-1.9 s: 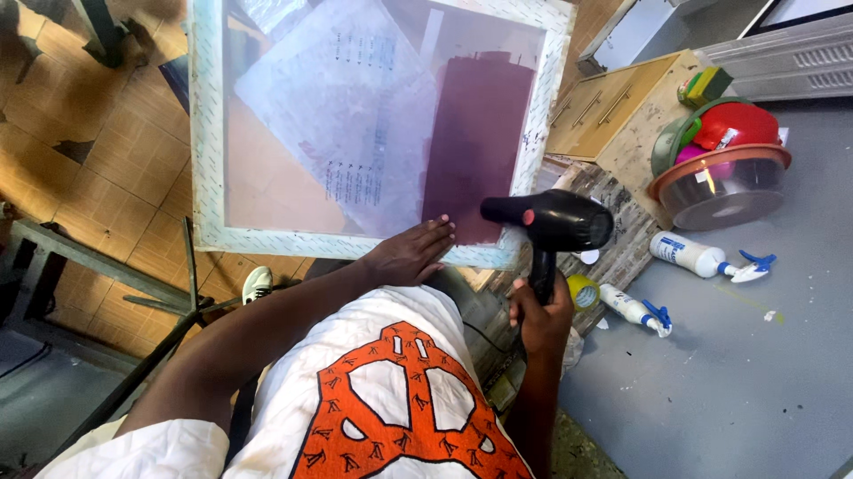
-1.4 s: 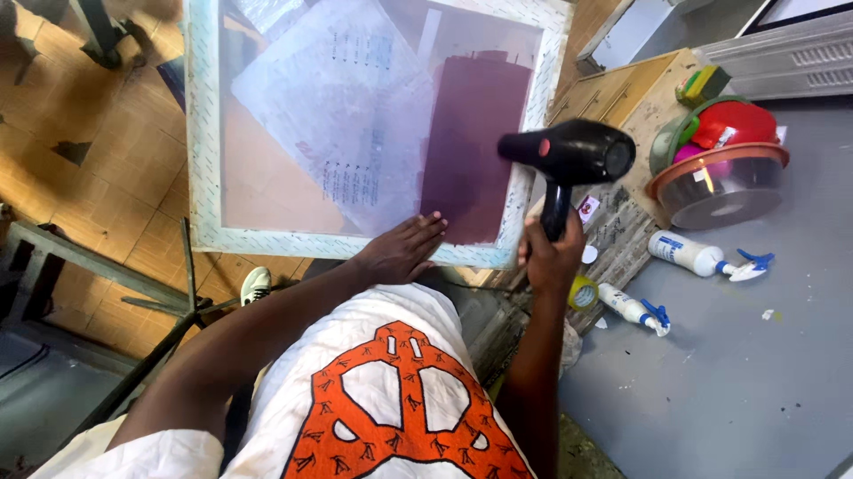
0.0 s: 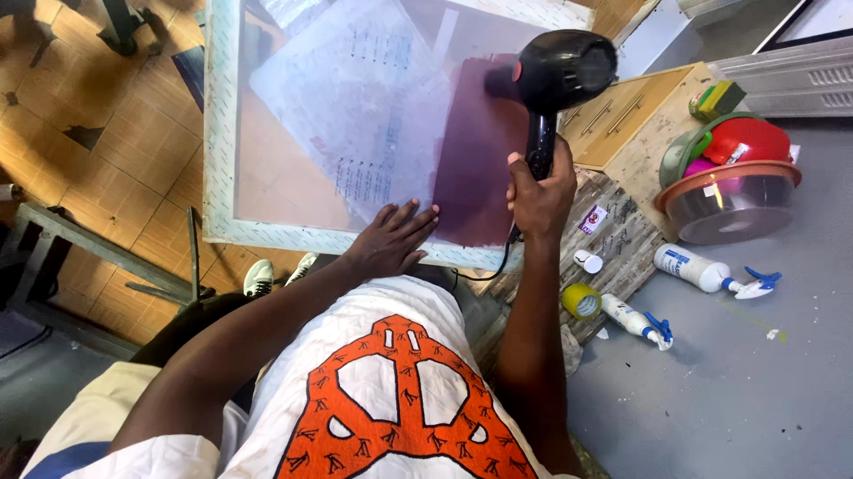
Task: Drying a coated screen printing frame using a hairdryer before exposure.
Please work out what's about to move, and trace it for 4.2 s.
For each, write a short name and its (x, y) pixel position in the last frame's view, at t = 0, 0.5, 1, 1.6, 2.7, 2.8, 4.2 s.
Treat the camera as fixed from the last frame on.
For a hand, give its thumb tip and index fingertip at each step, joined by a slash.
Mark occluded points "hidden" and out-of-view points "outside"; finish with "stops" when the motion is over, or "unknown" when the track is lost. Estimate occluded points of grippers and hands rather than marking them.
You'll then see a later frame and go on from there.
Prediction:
black hairdryer: (553, 77) (558, 57) (506, 138) (505, 247) (580, 195) (589, 178) (515, 122)
left hand: (429, 253)/(438, 222) (429, 259)/(441, 230) (428, 251)/(434, 227) (431, 239)/(442, 211) (437, 264)/(451, 229) (435, 264)/(449, 234) (350, 235)/(344, 200)
right hand: (514, 159)/(527, 140) (517, 140)/(531, 120) (481, 209)/(487, 211) (485, 306)/(486, 306) (535, 248)/(548, 240) (538, 232)/(552, 223) (489, 202)/(495, 192)

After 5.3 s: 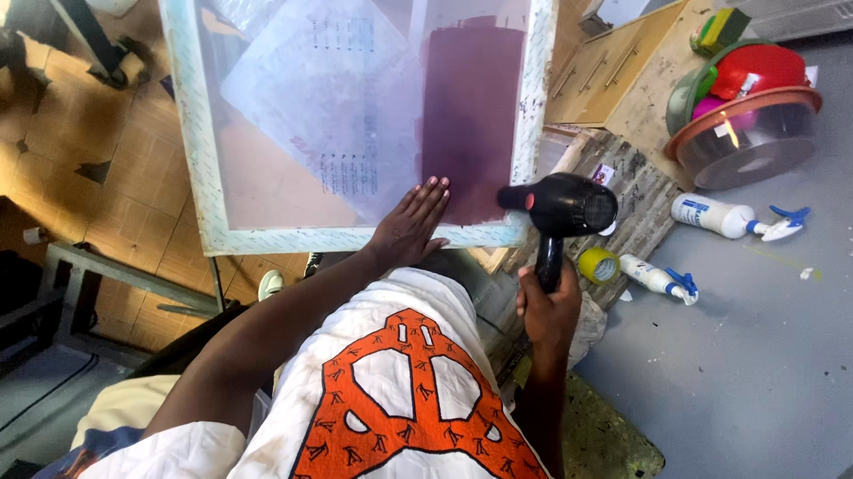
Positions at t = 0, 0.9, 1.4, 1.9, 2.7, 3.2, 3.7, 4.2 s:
black hairdryer: (560, 209) (564, 9) (475, 19) (464, 90) (487, 192) (511, 225) (556, 217) (564, 168)
left hand: (451, 240)/(452, 193) (445, 230)/(433, 180) (437, 227)/(426, 179) (433, 221)/(425, 177) (413, 210)/(419, 181) (431, 220)/(438, 187) (429, 215)/(423, 170) (425, 219)/(421, 174)
right hand: (525, 267)/(530, 269) (527, 102)/(546, 74) (461, 113)/(472, 97) (451, 174)/(457, 172) (468, 259)/(471, 256) (490, 288)/(491, 286) (518, 275)/(522, 273) (523, 234)/(534, 223)

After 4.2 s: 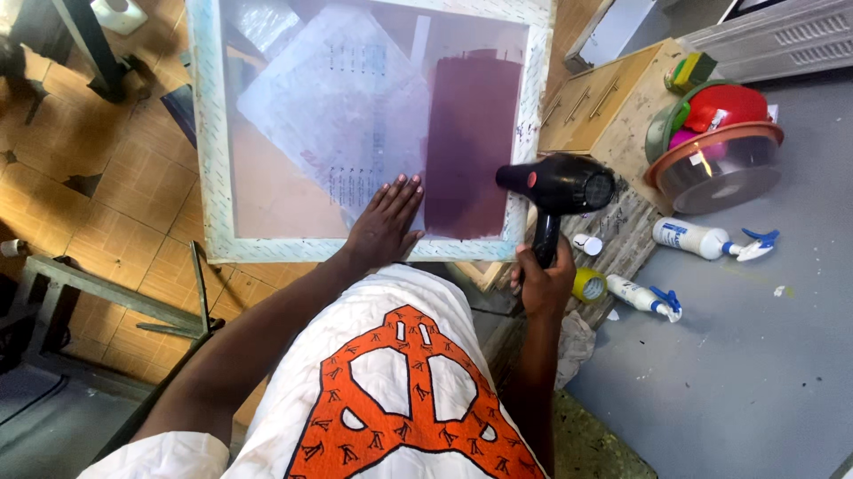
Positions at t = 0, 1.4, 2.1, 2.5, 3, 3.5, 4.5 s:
black hairdryer: (558, 186) (497, 41) (476, 118) (484, 179) (501, 230) (578, 239) (708, 283)
screen printing frame with purple coating: (369, 122) (364, 125) (370, 123) (373, 125) (368, 125) (363, 130) (312, 146)
left hand: (426, 233)/(424, 190) (416, 230)/(420, 197) (419, 229)/(417, 191) (424, 225)/(414, 184) (421, 250)/(422, 205) (361, 263)/(378, 236) (193, 99)/(211, 51)
right hand: (521, 247)/(530, 238) (480, 127)/(491, 105) (462, 193)/(466, 192) (468, 246)/(473, 247) (484, 292)/(488, 292) (537, 294)/(543, 289) (606, 335)/(612, 313)

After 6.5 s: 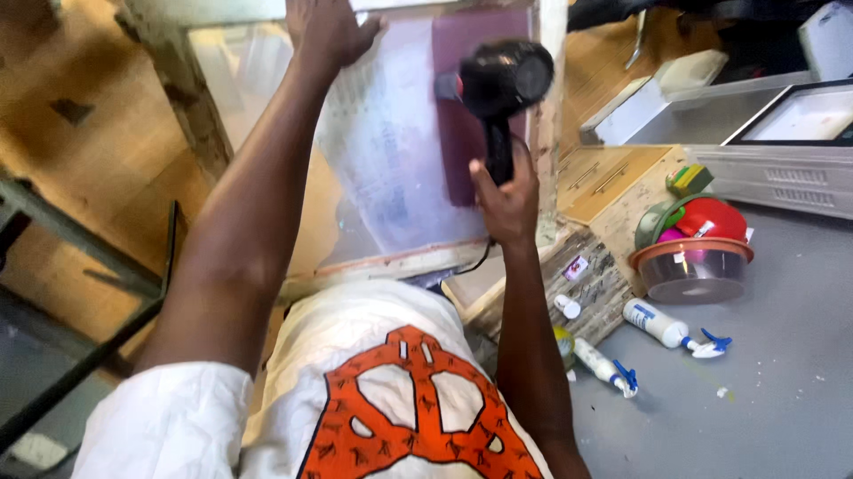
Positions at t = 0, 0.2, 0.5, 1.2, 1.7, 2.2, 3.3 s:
black hairdryer: (498, 82) (502, 151) (522, 203) (575, 195) (575, 129) (565, 49) (488, 124)
left hand: (381, 10)/(347, 32) (383, 16)/(347, 44) (383, 19)/(346, 47) (380, 34)/(340, 19) (376, 38)/(343, 26) (376, 37)/(343, 16) (384, 29)/(347, 42)
right hand: (476, 159)/(493, 141) (480, 218)/(492, 210) (501, 261)/(511, 242) (536, 245)/(545, 243) (533, 191)/(550, 177) (527, 125)/(543, 113) (470, 198)/(483, 191)

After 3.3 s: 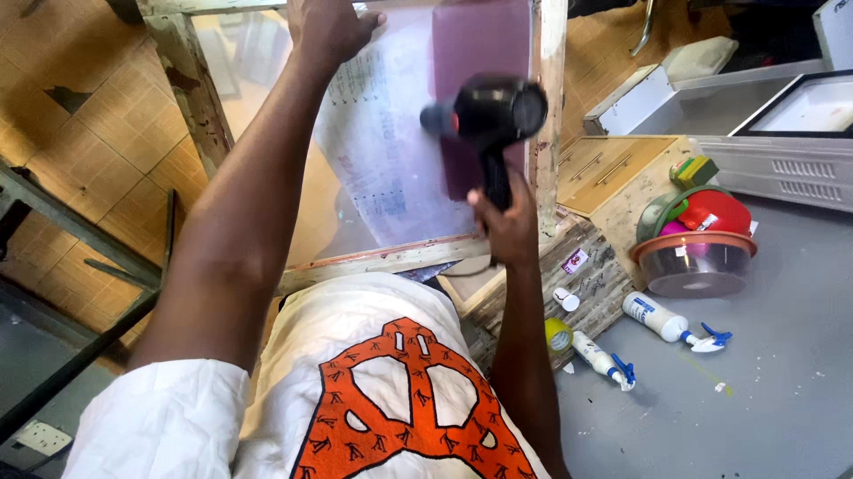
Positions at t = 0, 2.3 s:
black hairdryer: (489, 114) (535, 330)
right hand: (470, 192)/(483, 184) (499, 348)/(499, 354)

